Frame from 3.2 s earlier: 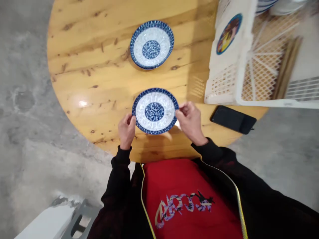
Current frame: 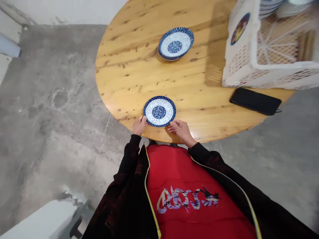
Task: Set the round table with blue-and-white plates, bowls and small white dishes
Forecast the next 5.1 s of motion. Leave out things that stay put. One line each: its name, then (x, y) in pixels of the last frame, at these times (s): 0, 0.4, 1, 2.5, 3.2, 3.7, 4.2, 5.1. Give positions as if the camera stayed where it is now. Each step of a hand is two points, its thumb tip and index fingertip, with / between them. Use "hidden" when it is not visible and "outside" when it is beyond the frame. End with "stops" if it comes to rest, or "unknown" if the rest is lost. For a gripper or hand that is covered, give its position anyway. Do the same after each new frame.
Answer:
left hand: (145, 117)/(146, 123) (145, 116)/(144, 121) (145, 113)/(144, 118) (147, 112)/(145, 116) (145, 111)/(145, 117) (139, 104)/(140, 108) (125, 120)/(128, 121) (93, 103)/(96, 104)
right hand: (167, 121)/(171, 125) (166, 118)/(169, 123) (167, 118)/(168, 121) (169, 117)/(171, 120) (168, 115)/(169, 120) (180, 110)/(181, 114) (171, 105)/(172, 107) (128, 113)/(131, 115)

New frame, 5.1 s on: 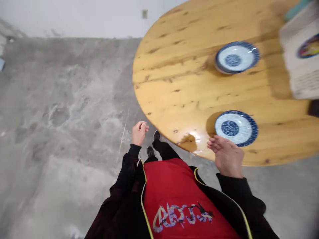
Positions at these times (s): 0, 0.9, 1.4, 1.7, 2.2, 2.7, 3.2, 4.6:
blue-and-white plate: (236, 58) (236, 58) (239, 54) (245, 46) (188, 77) (157, 92) (164, 92) (162, 86)
left hand: (144, 123)/(147, 124) (218, 46)/(215, 49) (220, 50)/(221, 47) unknown

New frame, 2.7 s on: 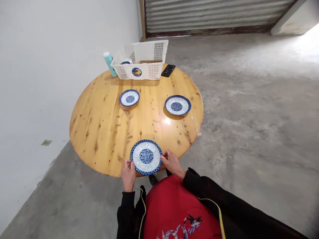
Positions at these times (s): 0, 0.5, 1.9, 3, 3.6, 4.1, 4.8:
blue-and-white plate: (147, 157) (147, 150) (139, 149) (140, 148) (139, 145) stops
left hand: (133, 161)/(132, 165) (133, 157)/(132, 159) (127, 156)/(126, 157) (128, 155)/(130, 158) (128, 152)/(129, 155) (128, 153)/(130, 156) (117, 167)/(119, 169)
right hand: (161, 156)/(164, 157) (160, 149)/(162, 150) (151, 147)/(154, 149) (153, 147)/(154, 148) (151, 145)/(153, 145) (150, 147)/(151, 147) (163, 148)/(165, 150)

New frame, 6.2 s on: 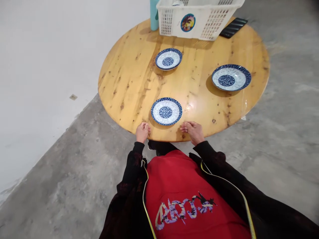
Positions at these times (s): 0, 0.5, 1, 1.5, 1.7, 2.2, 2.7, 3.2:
blue-and-white plate: (168, 59) (168, 59) (168, 59) (168, 59) (168, 59) (167, 62) (161, 54) (121, 89)
left hand: (147, 125)/(148, 127) (152, 113)/(151, 117) (144, 105)/(144, 108) (145, 75)/(145, 77) (151, 64)/(152, 66) (156, 60)/(155, 61) (146, 54)/(144, 54) (116, 82)/(114, 82)
right hand: (182, 122)/(183, 124) (175, 115)/(175, 120) (186, 103)/(186, 107) (179, 69)/(178, 70) unknown

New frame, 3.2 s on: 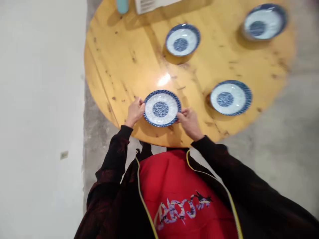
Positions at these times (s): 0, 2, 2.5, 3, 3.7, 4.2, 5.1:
blue-and-white plate: (161, 108) (154, 109) (151, 108) stops
left hand: (142, 105)/(141, 107) (137, 106)/(139, 104) (134, 104)/(137, 103) (135, 103)/(137, 101) (121, 117)/(122, 118) (117, 130)/(120, 130) (143, 114)/(142, 119)
right hand: (175, 114)/(179, 113) (166, 116)/(170, 115) (163, 115)/(166, 114) unknown

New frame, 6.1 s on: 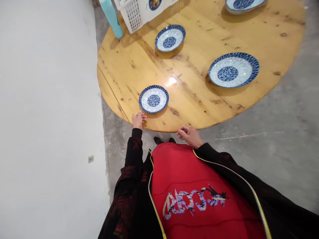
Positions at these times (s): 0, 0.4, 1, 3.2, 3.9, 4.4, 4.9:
blue-and-white plate: (170, 39) (170, 39) (170, 39) (170, 39) (144, 56) (119, 70) (115, 71)
left hand: (141, 110)/(143, 115) (129, 142)/(131, 144) (118, 134)/(120, 134) unknown
right hand: (177, 130)/(178, 133) (171, 133)/(172, 136) (148, 130)/(148, 132) (175, 50)/(172, 50) (150, 64)/(148, 64) (125, 80)/(124, 79) (118, 80)/(118, 81)

